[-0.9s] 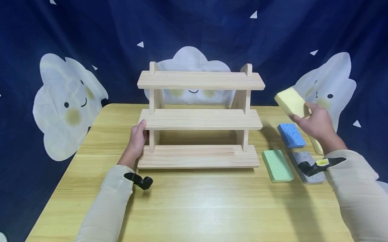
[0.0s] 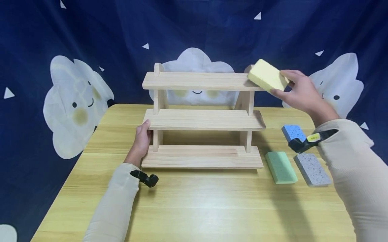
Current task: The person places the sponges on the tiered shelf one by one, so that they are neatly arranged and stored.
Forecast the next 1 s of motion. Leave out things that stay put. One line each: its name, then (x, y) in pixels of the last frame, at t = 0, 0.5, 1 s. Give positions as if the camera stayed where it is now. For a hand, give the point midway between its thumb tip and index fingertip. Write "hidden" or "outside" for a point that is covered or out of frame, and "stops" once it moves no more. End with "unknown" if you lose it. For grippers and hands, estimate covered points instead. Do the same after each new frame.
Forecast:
yellow sponge: (268, 76) (227, 75) (197, 75)
right hand: (276, 79) (235, 77) (204, 76)

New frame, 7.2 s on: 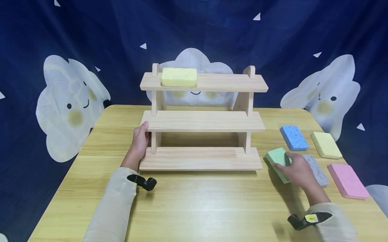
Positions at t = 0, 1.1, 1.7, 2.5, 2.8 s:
green sponge: (281, 165) (299, 116) (281, 99) (247, 82) (235, 80)
right hand: (280, 159) (297, 112) (278, 94) (241, 79) (229, 76)

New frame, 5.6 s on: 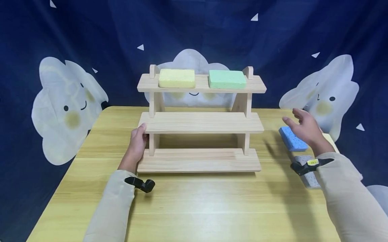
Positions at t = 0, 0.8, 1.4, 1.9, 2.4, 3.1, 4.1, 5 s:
blue speckled sponge: (293, 138) (292, 138) (292, 138) (293, 138) (293, 134) (294, 128) (279, 116) (243, 116)
right hand: (290, 111) (301, 138) (294, 144) (296, 144) (299, 138) (301, 131) (286, 121) (250, 120)

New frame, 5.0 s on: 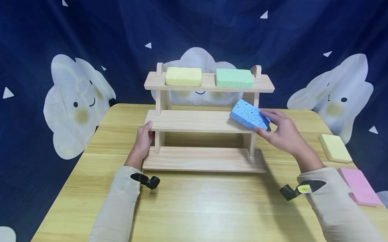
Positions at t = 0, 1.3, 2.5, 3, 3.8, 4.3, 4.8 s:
blue speckled sponge: (250, 116) (201, 117) (183, 117) stops
right hand: (257, 120) (207, 118) (192, 116) (213, 118) (248, 126) (271, 130) (284, 139)

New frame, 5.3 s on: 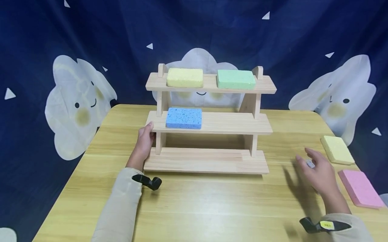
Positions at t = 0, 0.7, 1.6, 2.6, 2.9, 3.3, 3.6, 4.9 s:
gray speckled sponge: (312, 165) (319, 177) (317, 176) (296, 139) (278, 133) (257, 125) (240, 120) (231, 119)
right hand: (303, 153) (324, 171) (320, 174) (292, 135) (277, 130) (258, 123) (242, 120) (231, 119)

